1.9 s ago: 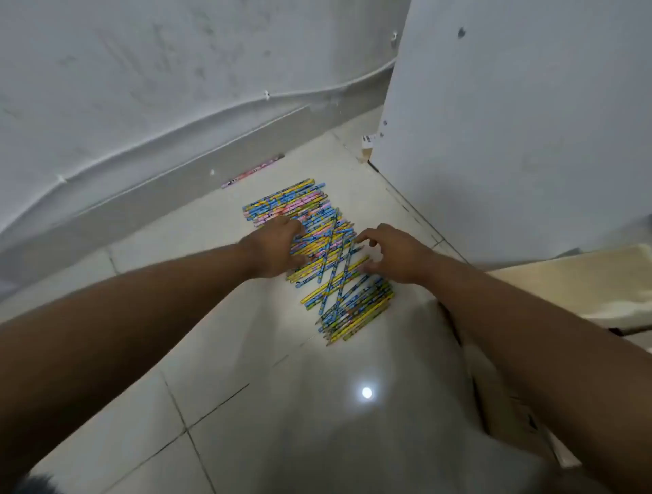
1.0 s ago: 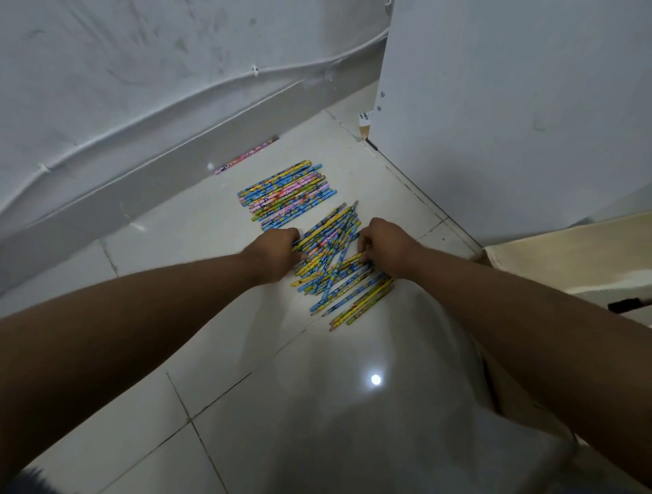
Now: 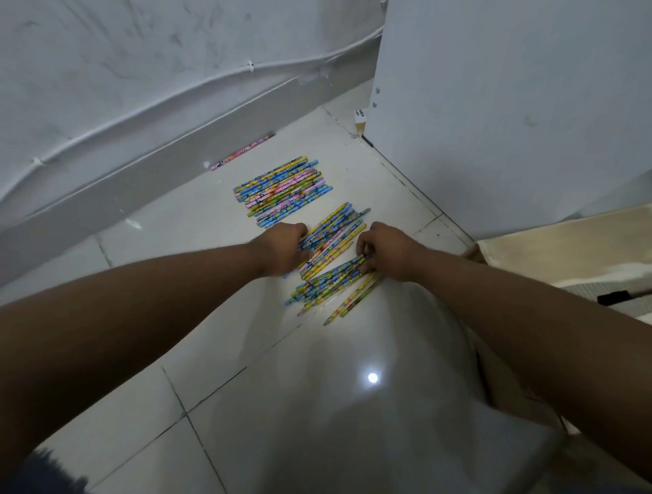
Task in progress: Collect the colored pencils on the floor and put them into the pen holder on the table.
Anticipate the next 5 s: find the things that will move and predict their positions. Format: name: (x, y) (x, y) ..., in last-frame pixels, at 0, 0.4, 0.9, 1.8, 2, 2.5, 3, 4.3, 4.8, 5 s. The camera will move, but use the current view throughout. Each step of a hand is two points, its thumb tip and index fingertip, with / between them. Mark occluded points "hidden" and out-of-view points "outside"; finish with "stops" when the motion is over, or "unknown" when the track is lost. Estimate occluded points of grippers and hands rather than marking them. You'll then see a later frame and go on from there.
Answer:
large bunch of colored pencils: (332, 250) (334, 238) (332, 237) (314, 206) (326, 191) (328, 190) (329, 171) (377, 140) (370, 86) outside
blue patterned pencil: hidden (322, 291) (267, 392) stops
left hand: (310, 250)/(300, 242) (306, 243)/(302, 233) (304, 238)/(295, 237) (294, 217)/(288, 226) (300, 213)/(307, 217) (324, 216)/(325, 219) (336, 206)/(341, 185) (333, 177)/(361, 212) (322, 132)/(341, 122) (320, 48)/(362, 47)
right hand: (362, 271)/(362, 254) (368, 254)/(363, 243) (346, 270)/(346, 253) (364, 243)/(362, 246) (358, 215)/(359, 217) (330, 204)/(321, 212) (329, 182)/(330, 187) (353, 124)/(356, 130) (324, 89)/(328, 88) outside

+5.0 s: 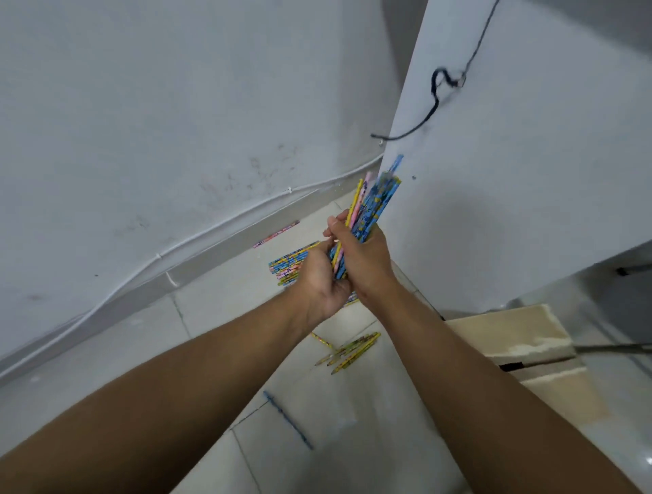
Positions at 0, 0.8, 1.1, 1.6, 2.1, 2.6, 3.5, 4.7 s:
large bunch of colored pencils: (362, 219) hidden hidden hidden outside outside outside outside

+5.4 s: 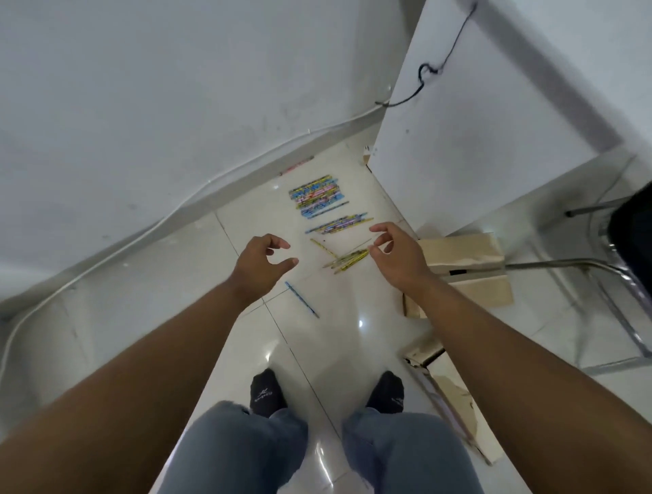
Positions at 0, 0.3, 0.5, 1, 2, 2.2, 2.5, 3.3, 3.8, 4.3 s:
bunch of yellow pencils: (348, 261) (348, 261) (348, 261) (344, 261) (343, 262) (344, 262) (346, 257) (366, 242) (371, 239) (364, 232)
blue patterned pencil: (302, 299) (302, 299) (302, 299) (302, 299) (315, 249) (314, 241) (317, 243) hidden hidden hidden
left hand: (298, 260)/(288, 250) (304, 270)/(301, 258) (311, 268)/(311, 256) (305, 293)/(314, 282) (311, 256)/(317, 249) (319, 253)/(320, 241) (322, 247)/(321, 245) (333, 233)/(322, 224) (324, 233)/(320, 231) (326, 232)/(323, 237)
right hand: (370, 248)/(370, 233) (352, 254)/(352, 244) (346, 251)/(344, 242) (346, 265)/(345, 251) (354, 263)/(352, 259) (355, 266)/(350, 261) (355, 263)/(354, 258) (361, 242)/(357, 240) (362, 237)/(364, 237) (355, 217)/(350, 225)

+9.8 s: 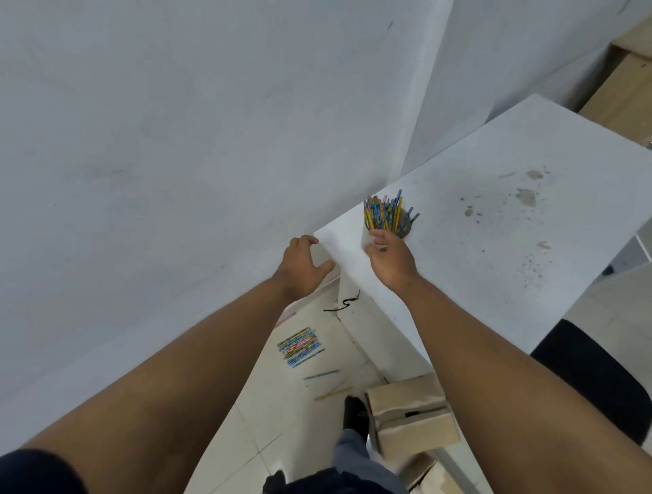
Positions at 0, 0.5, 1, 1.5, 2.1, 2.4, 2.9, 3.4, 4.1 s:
blue patterned pencil: (322, 374) (322, 374) (322, 374) (322, 374) (322, 374) (320, 376) (321, 382) (321, 381) (328, 347)
yellow patterned pencil: (333, 393) (333, 393) (333, 393) (333, 393) (333, 393) (333, 393) (333, 393) (325, 383) (330, 355)
left hand: (332, 262)/(314, 242) (277, 376)/(263, 341) (277, 399)/(266, 371) (299, 376)/(290, 357) (303, 366)/(305, 347) (304, 373)/(306, 360) (299, 369)/(298, 362) stops
right hand: (367, 245)/(369, 234) (323, 361)/(333, 341) (319, 396)/(327, 370) (328, 381)/(331, 363) (323, 383)/(320, 366) (328, 377)/(328, 375) (328, 397)/(328, 387) (330, 385)/(331, 384) (331, 358)/(330, 358)

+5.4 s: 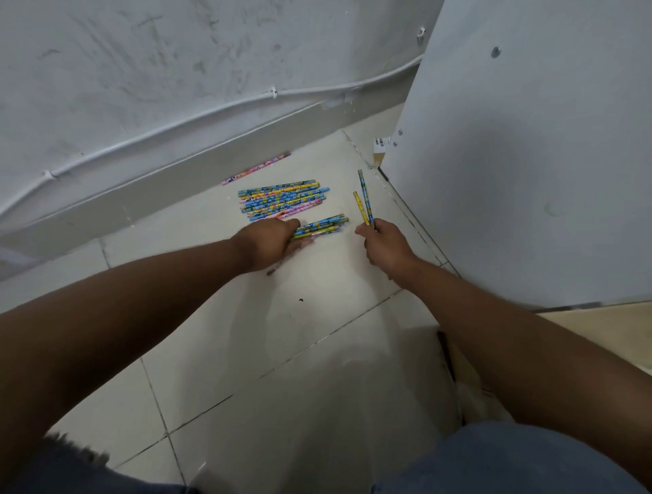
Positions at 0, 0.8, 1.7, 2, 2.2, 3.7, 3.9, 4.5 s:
blue patterned pencil: (368, 207) outside hidden hidden hidden hidden hidden hidden
yellow patterned pencil: (368, 224) (427, 103) hidden hidden hidden hidden hidden hidden
bunch of mostly blue pencils: (309, 229) outside hidden hidden hidden hidden hidden hidden
left hand: (306, 238)/(293, 233) (257, 13)/(221, 100) unknown
right hand: (360, 227)/(360, 237) (396, 77)/(458, 76) unknown

